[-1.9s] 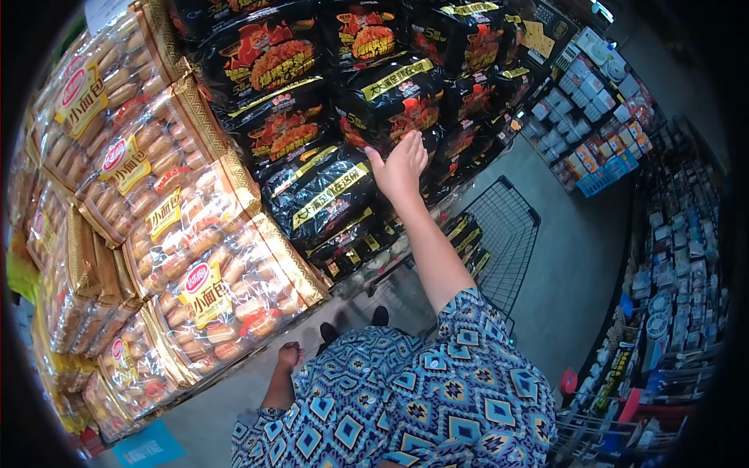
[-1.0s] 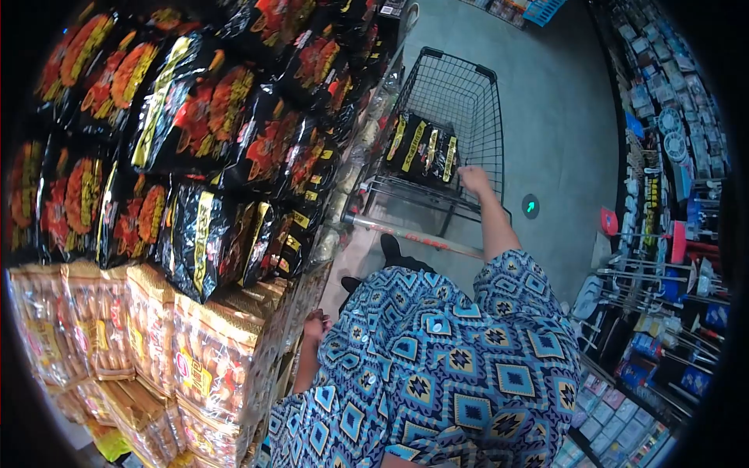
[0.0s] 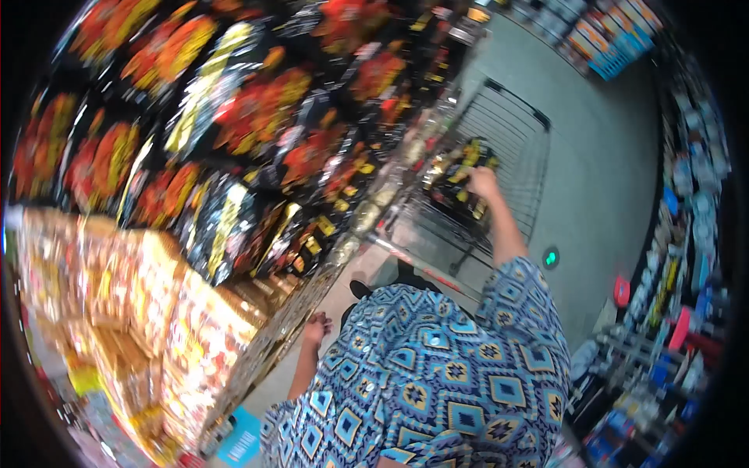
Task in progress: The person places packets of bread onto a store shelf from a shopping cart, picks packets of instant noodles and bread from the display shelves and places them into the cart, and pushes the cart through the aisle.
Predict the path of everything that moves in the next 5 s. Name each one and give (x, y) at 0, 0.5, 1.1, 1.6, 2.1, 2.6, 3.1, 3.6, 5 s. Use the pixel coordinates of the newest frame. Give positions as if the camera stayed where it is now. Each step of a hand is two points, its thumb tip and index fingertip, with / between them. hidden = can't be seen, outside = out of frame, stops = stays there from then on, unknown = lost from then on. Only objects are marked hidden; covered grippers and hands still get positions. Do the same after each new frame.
black instant noodle multipack: (465, 173) (391, 243) (164, 260) (166, 238) (151, 260) (171, 218) stops
black instant noodle multipack: (474, 206) (474, 206) (474, 206) (474, 206) (474, 206) (474, 206) (474, 206) (474, 206) (482, 189)
left hand: (324, 312)/(327, 312) (316, 310)/(319, 308) (312, 334)/(316, 332) (312, 333)/(314, 330) (311, 330)/(314, 328) (310, 329)/(315, 326) (318, 323)/(321, 322) (332, 302)/(335, 301) (349, 287)/(350, 287)
right hand: (468, 178)/(471, 174) (447, 249)/(428, 242) (138, 273)/(150, 274) (115, 227)/(129, 227) (181, 281)/(174, 250) (198, 263)/(212, 204) (332, 222)/(337, 205) (513, 208)/(514, 209) (478, 191)/(481, 193)

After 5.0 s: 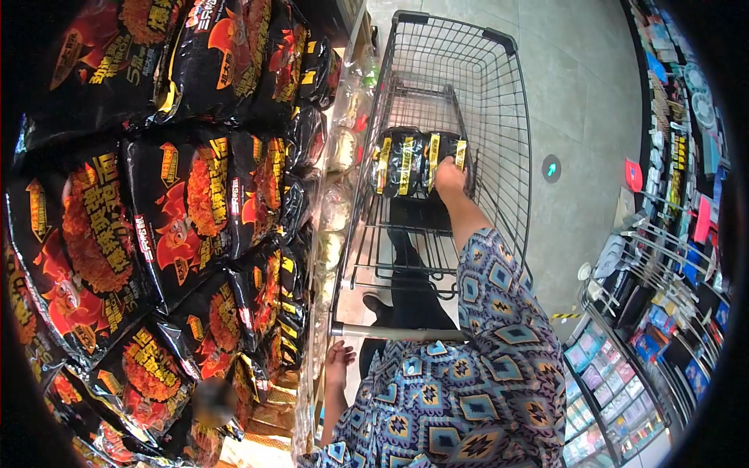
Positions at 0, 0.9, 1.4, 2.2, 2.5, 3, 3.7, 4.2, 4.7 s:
black instant noodle multipack: (447, 161) (483, 202) outside (86, 407) (108, 458) (95, 439) (78, 410) stops
left hand: (341, 347)/(344, 343) (335, 353)/(339, 348) (328, 353)/(331, 351) (336, 366)/(340, 366) (333, 366)/(338, 366) (328, 364)/(329, 359) (334, 356)/(338, 354) stops
right hand: (443, 169)/(448, 168) (498, 208)/(504, 205) outside unknown

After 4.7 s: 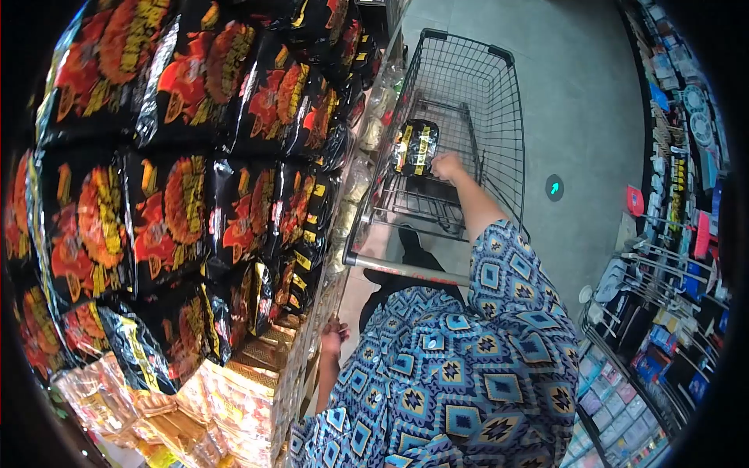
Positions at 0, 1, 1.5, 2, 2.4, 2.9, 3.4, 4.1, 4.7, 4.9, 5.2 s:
black instant noodle multipack: (415, 147) (416, 147) (432, 137) (476, 157) (336, 343) (137, 379) (97, 328) (93, 323) (91, 350) (88, 335) (91, 353)
left hand: (335, 321)/(340, 320) (344, 325)/(346, 323) (339, 324)/(341, 321) (332, 330)/(336, 329) (330, 327)/(333, 324) (341, 348)/(344, 346) (345, 346)/(347, 340) (338, 345)/(341, 341) (339, 347)/(342, 343) (339, 347)/(342, 345) (340, 352)/(345, 352)
right hand: (432, 162)/(433, 164) (411, 147)/(417, 153) (434, 135)/(440, 142) (526, 159)/(521, 154) (342, 405)/(323, 380) unknown

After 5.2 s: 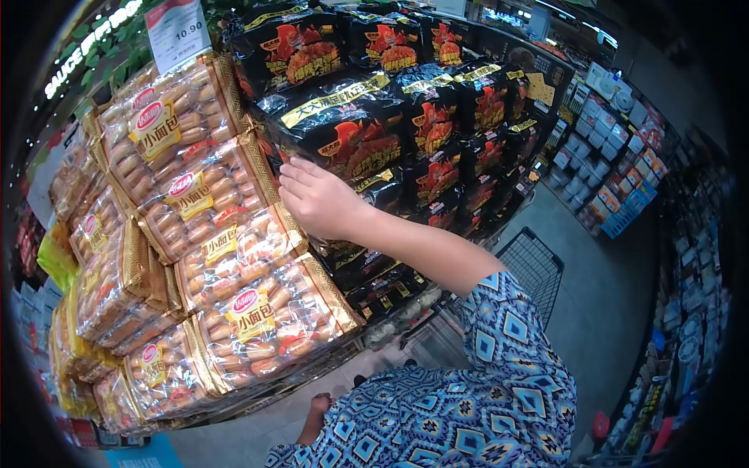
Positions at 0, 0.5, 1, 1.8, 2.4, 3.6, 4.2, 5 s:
wire shopping cart: (509, 278) (509, 278) (509, 278) (523, 294) (530, 284) (520, 293) (499, 316) (462, 354)
left hand: (328, 394)/(332, 398) (327, 392)/(331, 393) (318, 407)/(319, 410) (360, 378)/(361, 380) (396, 376)/(394, 378) (395, 397)/(396, 397) (363, 451)/(365, 451) outside
right hand: (297, 203)/(291, 188) (325, 222)/(325, 195) (461, 286)/(473, 274) (458, 332)/(462, 327) (459, 333)/(460, 327) (448, 321)/(448, 324) (436, 342)/(441, 342) (432, 372)/(436, 369)

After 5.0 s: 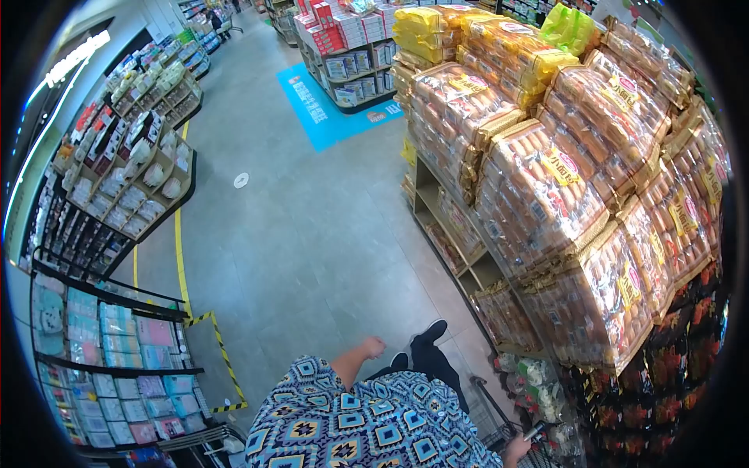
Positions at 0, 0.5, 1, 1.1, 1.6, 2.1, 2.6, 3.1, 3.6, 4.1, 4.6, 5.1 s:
wire shopping cart: (521, 454) (527, 425) (533, 389) (528, 384) (512, 362) (498, 354) (486, 369) (465, 375) (424, 335) (388, 300) (392, 271) (429, 255)
left hand: (384, 344)/(384, 347) (403, 315)/(401, 317) (436, 280)/(434, 285) (430, 271)/(426, 278) (410, 241)/(408, 244) (410, 246)/(407, 248) (391, 240)/(390, 244) (350, 240)/(349, 244) (330, 219)/(330, 224) (290, 205)/(292, 208) (305, 201)/(304, 206) (344, 176)/(343, 180)
right hand: (520, 433)/(521, 436) (541, 397)/(552, 396) (544, 376)/(548, 379) (536, 373)/(538, 377) (495, 335)/(496, 338) (492, 307)/(490, 315) (493, 297)/(496, 304) (472, 290)/(474, 296) (439, 265)/(443, 273) (413, 244)/(419, 252) (418, 222)/(422, 229) (423, 211)/(423, 215)

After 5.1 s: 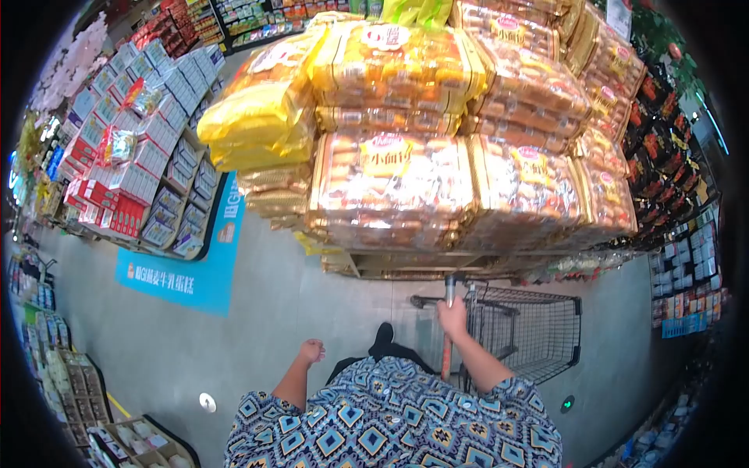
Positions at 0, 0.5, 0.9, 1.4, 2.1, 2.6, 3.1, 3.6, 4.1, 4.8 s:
wire shopping cart: (518, 333) (519, 327) (511, 324) (491, 326) (519, 341) (547, 340) (559, 330) (563, 324) (562, 323) (559, 305)
left hand: (322, 342)/(323, 343) (328, 313)/(330, 315) (318, 287)/(319, 290) (314, 276)/(315, 278) (347, 285)/(346, 287) (371, 298)/(368, 299) (359, 301)/(357, 302) (380, 277)/(379, 280) (359, 278)/(359, 281) (400, 282)/(399, 284)
right hand: (443, 302)/(447, 304) (434, 300)/(439, 299) (420, 299)/(425, 299) (391, 296)/(398, 296) (422, 307)/(426, 306) (466, 306)/(468, 307) (493, 298)/(495, 298) (498, 297)/(501, 296) (492, 295)/(494, 295) (490, 288)/(494, 291)

